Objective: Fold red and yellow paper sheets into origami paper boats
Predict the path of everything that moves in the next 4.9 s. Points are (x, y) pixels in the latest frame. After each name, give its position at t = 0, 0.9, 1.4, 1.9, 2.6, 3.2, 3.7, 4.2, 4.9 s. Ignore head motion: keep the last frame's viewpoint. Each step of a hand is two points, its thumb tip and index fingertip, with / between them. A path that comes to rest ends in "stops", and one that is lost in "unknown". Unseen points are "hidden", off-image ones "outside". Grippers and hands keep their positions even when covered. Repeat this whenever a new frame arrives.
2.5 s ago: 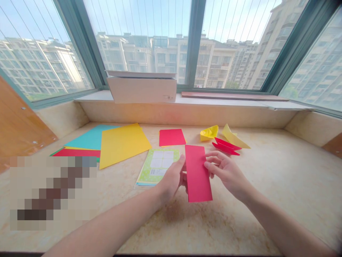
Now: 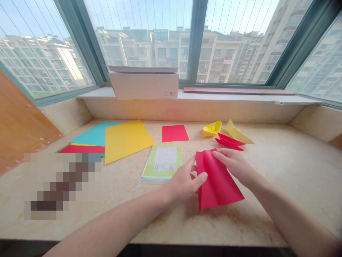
red paper sheet with creases: (217, 181) (216, 179) (209, 175) (210, 171) (212, 180) (211, 183) (211, 181) (211, 183) (209, 182)
left hand: (209, 174)/(208, 160) (206, 172)/(203, 155) (196, 167)/(199, 162) (193, 166)/(192, 156) (207, 187)/(211, 179) (205, 188)/(211, 179) (206, 187)/(211, 176) (205, 188)/(212, 180) (204, 187)/(212, 175)
right hand: (212, 152)/(212, 162) (211, 152)/(211, 158) (212, 152)/(212, 153) (215, 150)/(215, 152) (211, 161)/(210, 155) (216, 161)/(217, 165) (217, 163)/(215, 164) (213, 171)/(218, 174) (211, 167)/(206, 152)

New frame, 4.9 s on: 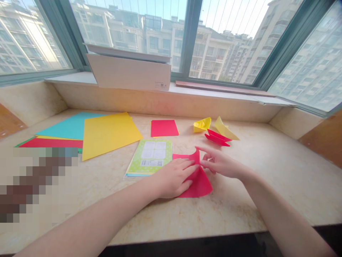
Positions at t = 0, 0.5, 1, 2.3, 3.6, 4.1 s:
left hand: (192, 183)/(200, 171) (194, 183)/(204, 172) (194, 186)/(193, 175) (193, 184)/(194, 166) (187, 170)/(194, 167) (194, 174)/(197, 171)
right hand: (199, 162)/(195, 148) (202, 160)/(197, 149) (195, 164)/(192, 157) (193, 165)/(191, 165) (200, 201)/(190, 189) (200, 200)/(188, 188)

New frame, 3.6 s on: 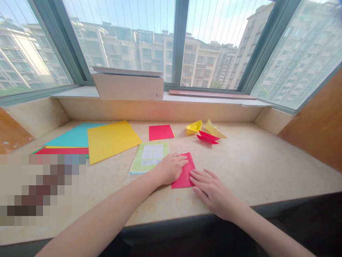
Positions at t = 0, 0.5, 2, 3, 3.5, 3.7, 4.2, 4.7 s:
red paper sheet with creases: (185, 173) (187, 175) (186, 176) (195, 203) (198, 188) (197, 159) (186, 161) (185, 158)
left hand: (182, 167)/(189, 164) (189, 169)/(192, 167) (190, 169)/(192, 159) (198, 235)/(192, 199) (189, 194)/(187, 196) (185, 159)/(186, 159) (185, 172)/(178, 172) (178, 163)/(176, 168)
right hand: (194, 189)/(185, 181) (194, 189)/(184, 181) (191, 188)/(186, 178) (214, 219)/(202, 210) (214, 191)/(203, 191) (208, 165)/(196, 161) (200, 168)/(192, 164) (198, 157)/(195, 161)

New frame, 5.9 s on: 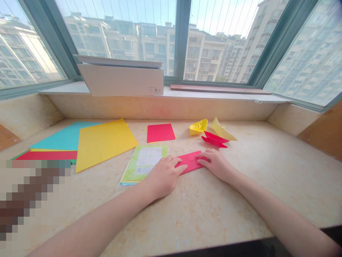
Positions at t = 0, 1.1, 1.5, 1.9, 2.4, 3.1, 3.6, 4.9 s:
left hand: (178, 173)/(188, 169) (189, 184)/(187, 167) (189, 190)/(187, 169) (188, 193)/(190, 169) (189, 197)/(187, 172) (186, 190)/(183, 172) (191, 188)/(186, 172) (189, 186)/(184, 177)
right hand: (199, 160)/(197, 160) (201, 155)/(198, 157) (201, 156)/(198, 154) (200, 169)/(188, 163) (193, 176)/(183, 166) (198, 169)/(191, 159) (190, 177)/(185, 162) (201, 168)/(197, 171)

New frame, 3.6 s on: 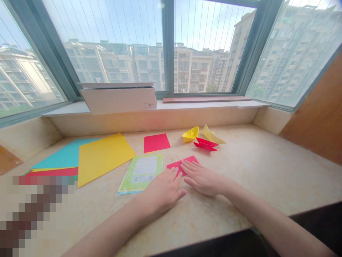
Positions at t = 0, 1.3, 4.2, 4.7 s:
red paper sheet with creases: (181, 166) (182, 168) (190, 185) (186, 173)
left hand: (187, 191)/(183, 177) (185, 189)/(181, 182) (181, 182)/(186, 177) (181, 174)/(192, 177)
right hand: (185, 181)/(181, 168) (195, 172)/(192, 175) unknown

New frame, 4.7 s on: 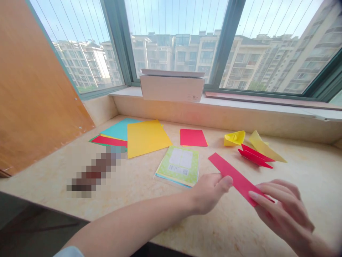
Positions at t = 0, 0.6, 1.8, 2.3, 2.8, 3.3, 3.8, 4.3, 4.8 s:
red paper sheet with creases: (239, 181) (225, 179) (227, 186) (217, 167) (216, 168) (230, 195) (229, 200) (232, 203) (234, 200)
left hand: (236, 181)/(241, 186) (232, 180)/(230, 181) (235, 181)/(232, 184) (223, 164)/(224, 165) (222, 165)/(224, 169) (239, 192)/(235, 192) (238, 188)/(234, 190) (237, 184)/(237, 187) (222, 165)/(234, 184)

